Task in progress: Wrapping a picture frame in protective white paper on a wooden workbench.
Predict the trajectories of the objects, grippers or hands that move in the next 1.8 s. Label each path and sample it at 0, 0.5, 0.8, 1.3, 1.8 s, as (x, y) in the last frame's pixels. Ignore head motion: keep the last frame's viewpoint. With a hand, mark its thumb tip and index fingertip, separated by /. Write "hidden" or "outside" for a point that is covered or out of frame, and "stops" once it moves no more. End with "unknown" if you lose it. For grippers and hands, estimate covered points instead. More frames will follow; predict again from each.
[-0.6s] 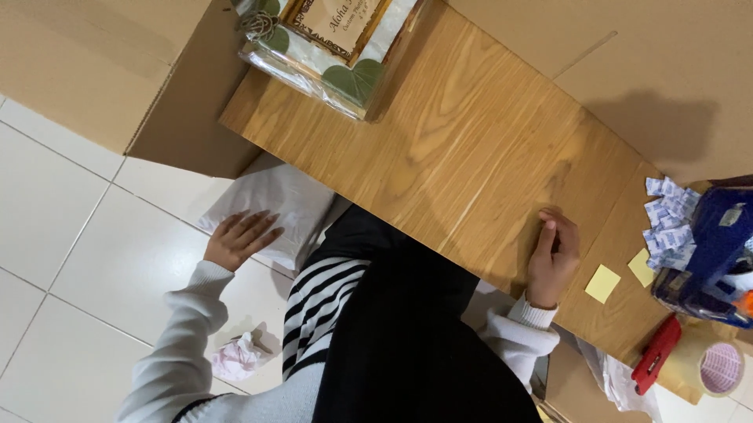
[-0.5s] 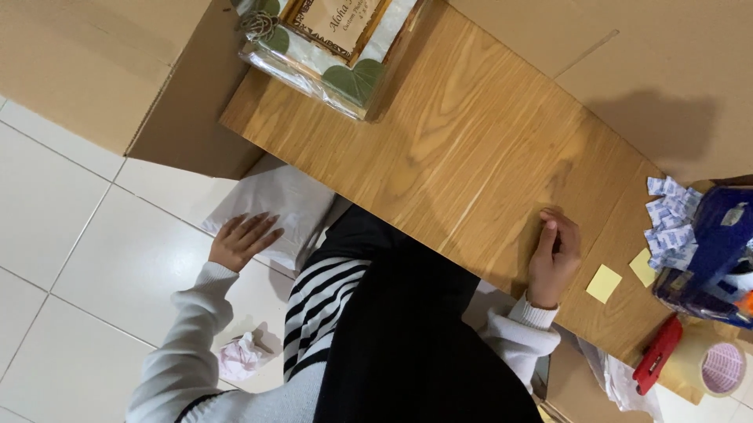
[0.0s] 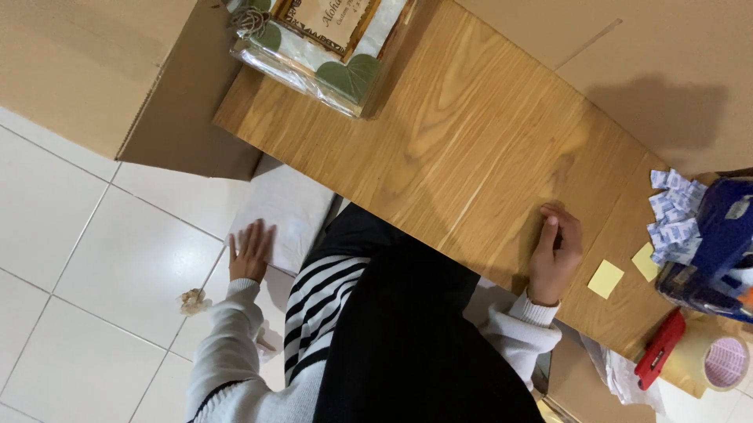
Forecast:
white wrapping paper sheet: (282, 215) (281, 216) (280, 213) (283, 208) (292, 203)
left hand: (262, 253)/(272, 228) (255, 241)/(231, 248) (258, 229)/(225, 238) (271, 189)/(238, 191) (276, 184)/(246, 186)
right hand: (556, 217)/(543, 213) (557, 219)/(544, 215) (557, 220)/(545, 215) (555, 218)/(543, 212) (293, 245)/(285, 232)

